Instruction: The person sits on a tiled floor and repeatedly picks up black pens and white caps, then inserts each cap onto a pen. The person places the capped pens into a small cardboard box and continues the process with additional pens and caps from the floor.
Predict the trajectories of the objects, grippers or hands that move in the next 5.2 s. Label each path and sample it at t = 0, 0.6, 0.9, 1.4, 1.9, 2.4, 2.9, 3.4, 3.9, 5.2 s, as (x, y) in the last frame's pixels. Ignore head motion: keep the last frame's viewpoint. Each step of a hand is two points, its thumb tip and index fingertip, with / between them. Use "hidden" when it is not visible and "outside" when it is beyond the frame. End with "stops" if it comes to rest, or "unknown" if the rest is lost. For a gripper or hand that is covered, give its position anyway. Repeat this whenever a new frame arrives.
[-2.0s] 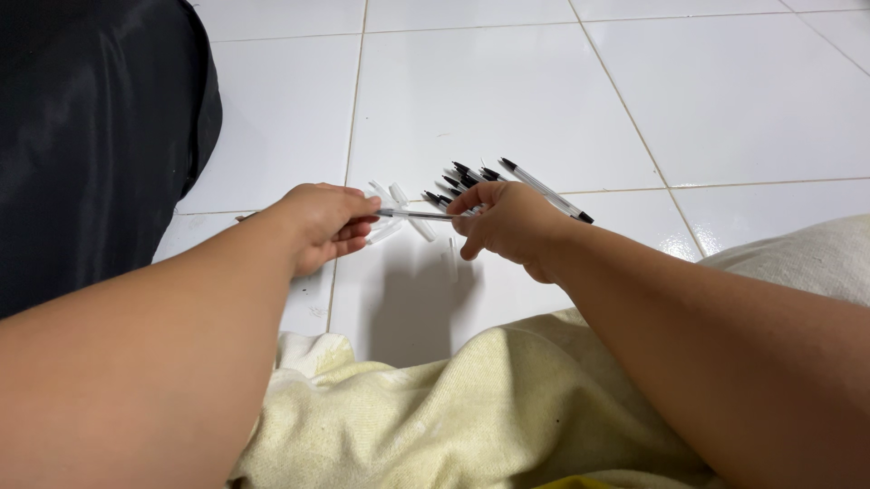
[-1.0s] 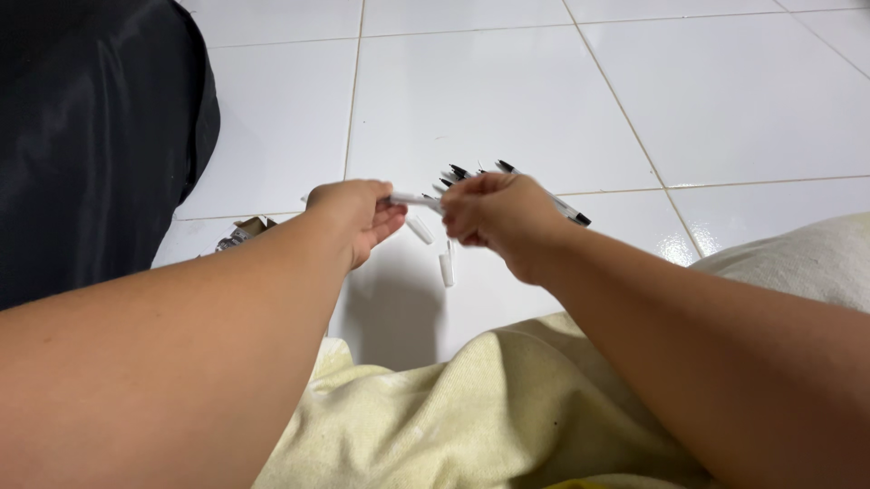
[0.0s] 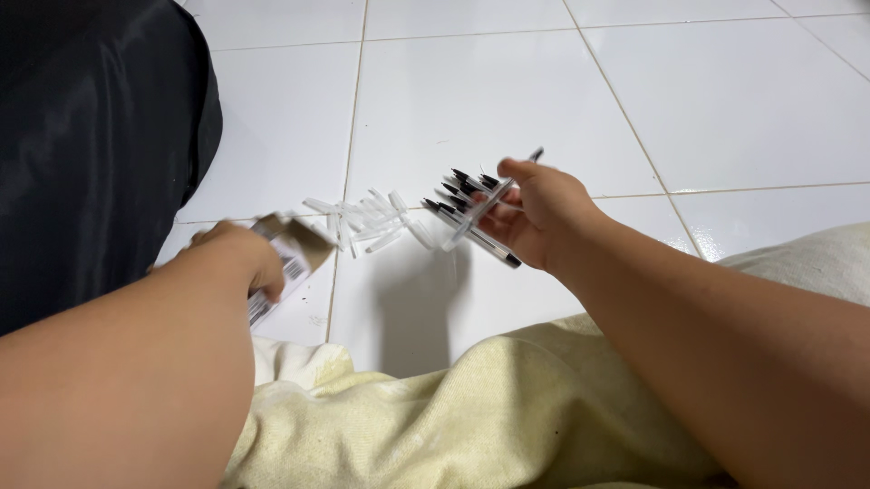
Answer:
small printed cardboard box: (283, 265) (372, 239) (389, 233) (422, 232) (417, 227) (288, 218) (274, 259) (246, 248) stops
black ballpoint pen: (492, 200) (464, 232) (457, 222) hidden hidden hidden hidden hidden hidden hidden
black ballpoint pen: (470, 234) (470, 234) (470, 234) (470, 234) (470, 234) (470, 234) (470, 234) (470, 234) (461, 248) (418, 220)
left hand: (273, 302)/(248, 260) (350, 273)/(377, 194) (380, 272)/(405, 188) (423, 277)/(423, 192) (415, 270)/(407, 198) (300, 256)/(246, 188) (268, 303)/(216, 247) (374, 239)/(393, 221) (399, 262)/(387, 261) (363, 187)/(364, 206)
right hand: (503, 174)/(505, 177) (474, 256)/(456, 241) (472, 239)/(465, 217) (476, 222)/(493, 196) (454, 212)/(451, 199) (472, 221)/(478, 210) (496, 248)/(492, 246) (492, 272)/(491, 241) (494, 297)/(498, 285) (455, 247)/(444, 230)

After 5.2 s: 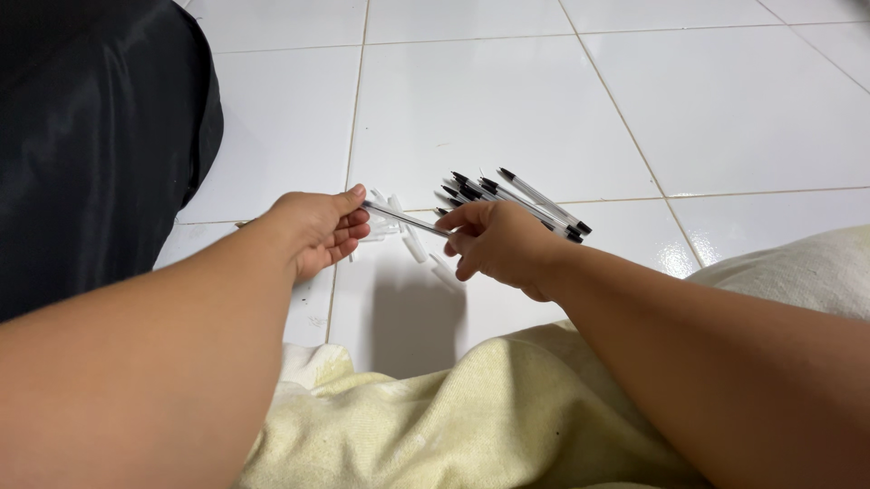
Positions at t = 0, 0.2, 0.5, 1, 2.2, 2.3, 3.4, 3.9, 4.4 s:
small printed cardboard box: (251, 249) (251, 249) (251, 249) (251, 249) (420, 226) (421, 226) (413, 223) (282, 264) (273, 231)
black ballpoint pen: (417, 224) (414, 226) (405, 215) (433, 241) (481, 184) (470, 192) hidden hidden hidden
translucent white pen cap: (367, 205) (373, 202) (405, 156) hidden (531, 169) (513, 179) hidden hidden hidden
left hand: (364, 191)/(364, 209) (366, 185)/(365, 205) (415, 194)/(416, 202) (429, 234)/(399, 201) (414, 276)/(412, 183) (424, 272)/(422, 176) (414, 270)/(404, 182) (287, 298)/(234, 237) (391, 231)/(412, 215)
right hand: (454, 250)/(443, 233) (443, 255)/(432, 238) (432, 235)/(432, 232) (471, 208)/(500, 193) (499, 173)/(534, 170) (484, 185)/(522, 175) (453, 211)/(447, 211) (464, 237)/(468, 224) (489, 258)/(489, 259)

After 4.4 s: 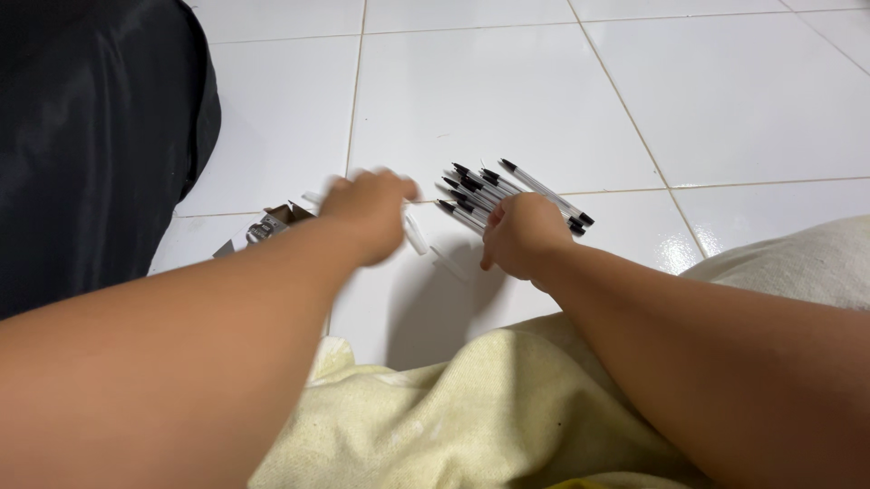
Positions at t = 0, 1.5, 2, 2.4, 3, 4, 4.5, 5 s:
small printed cardboard box: (265, 230) (265, 230) (265, 230) (265, 230) (265, 230) (392, 205) (428, 217) (418, 212)
black ballpoint pen: (476, 225) (422, 210) (428, 214) (434, 220) (457, 248) (507, 171) (484, 191) hidden
translucent white pen cap: (415, 239) (340, 181) (383, 191) (397, 200) (463, 187) (562, 143) hidden hidden
left hand: (391, 221)/(412, 205) (329, 170)/(328, 174) (373, 176)/(358, 179) (395, 188)/(386, 190) (441, 205)/(405, 169) (388, 254)/(391, 155) (428, 270)/(436, 172) (421, 260)/(421, 163)
right hand: (491, 248)/(491, 249) (452, 234)/(446, 224) (445, 232)/(442, 223) (447, 233)/(443, 229) (454, 243)/(472, 167) (506, 175)/(573, 137) (492, 189)/(526, 170) (472, 206)/(477, 194)

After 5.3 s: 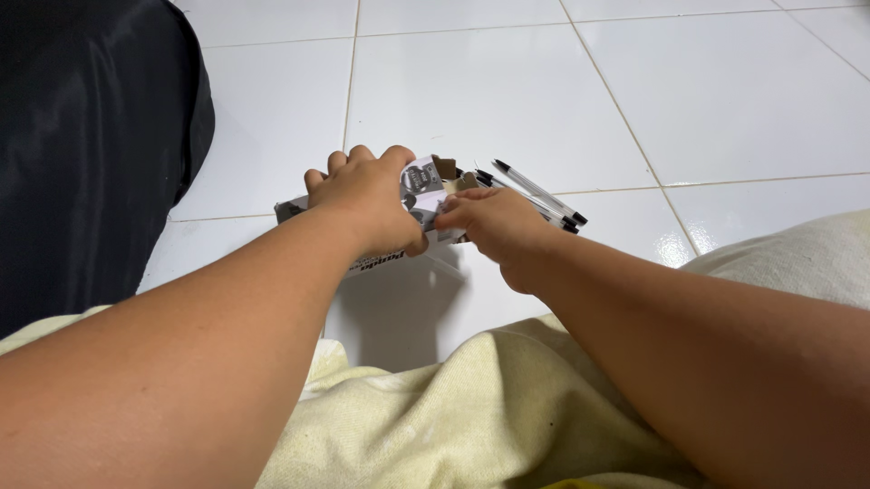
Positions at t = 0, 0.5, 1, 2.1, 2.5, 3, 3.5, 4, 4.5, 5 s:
small printed cardboard box: (405, 211) (318, 203) (278, 252) (242, 240) stops
black ballpoint pen: hidden hidden (472, 216) (472, 216) (497, 265) (464, 255) (451, 247) (450, 246) (444, 240) (448, 253)
translucent white pen cap: (447, 273) (447, 273) (447, 273) hidden hidden (386, 209) (377, 199) (382, 201) (414, 220) (419, 223)
left hand: (415, 260)/(407, 171) (329, 247)/(279, 160) (289, 276)/(235, 212) (450, 278)/(462, 285) (435, 283)/(462, 248) (391, 237)/(378, 189) (389, 212)/(368, 187) (391, 201)/(377, 195) (406, 205)/(404, 211) (409, 205)/(405, 204)
right hand: (440, 219)/(435, 208) (466, 216)/(474, 198) (470, 228)/(468, 225) (488, 285)/(493, 231) (500, 306)/(491, 253) (458, 277)/(456, 250) (436, 255)/(436, 249) (440, 255)/(439, 245) (436, 243)/(446, 243) (429, 241)/(440, 243)

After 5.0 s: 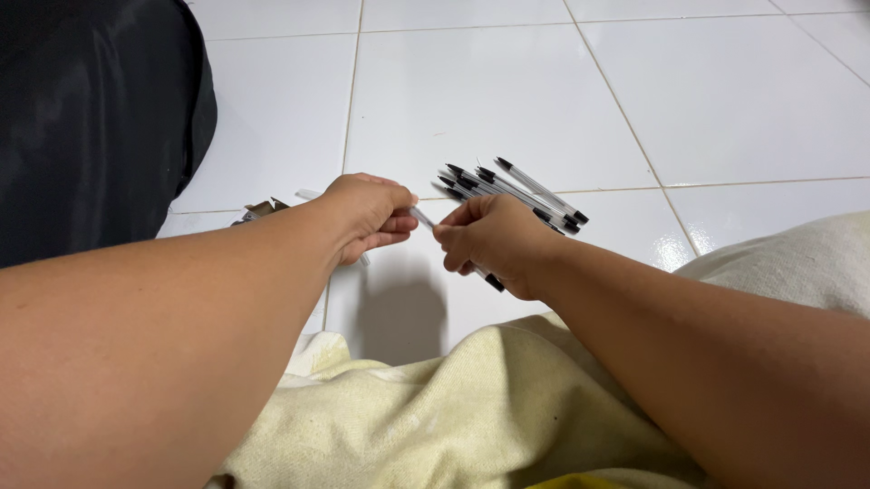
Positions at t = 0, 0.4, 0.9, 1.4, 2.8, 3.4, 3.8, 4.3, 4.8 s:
small printed cardboard box: (261, 212) (261, 212) (273, 232) (284, 252) (422, 222) (367, 200) (286, 248) (261, 234) (261, 234)
black ballpoint pen: (453, 246) (454, 244) (445, 262) (450, 234) hidden hidden hidden hidden hidden
translucent white pen cap: (421, 217) (424, 215) (460, 205) (482, 189) hidden hidden hidden hidden hidden
left hand: (412, 199)/(408, 198) (418, 199)/(411, 193) (351, 244)/(314, 197) (281, 287)/(234, 222) (443, 260)/(425, 167) (366, 240)/(328, 143) (281, 289)/(234, 221) (365, 225)/(363, 212) (371, 262)/(368, 249)
right hand: (432, 234)/(442, 237) (434, 233)/(445, 230) (448, 263)/(463, 188) (456, 239)/(496, 171) (459, 200)/(465, 188) (477, 191)/(478, 186) (489, 226)/(486, 216) (498, 250)/(512, 205) (511, 274)/(515, 238)

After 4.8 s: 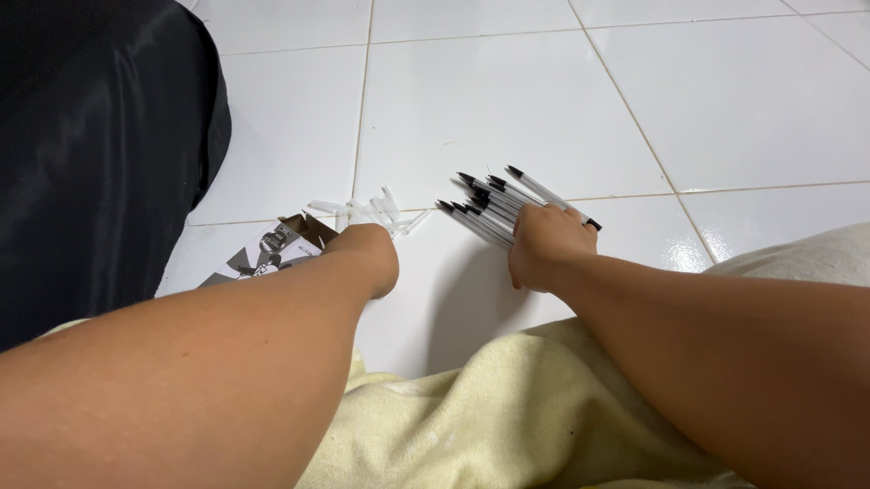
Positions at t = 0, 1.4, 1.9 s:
black ballpoint pen: (483, 231) (443, 218) (448, 229)
translucent white pen cap: hidden (357, 200) (379, 210)
left hand: (378, 272)/(375, 259) (342, 194)/(349, 203) (373, 201)/(376, 210)
right hand: (518, 281)/(521, 245) (473, 268)/(463, 223) (479, 265)/(468, 234)

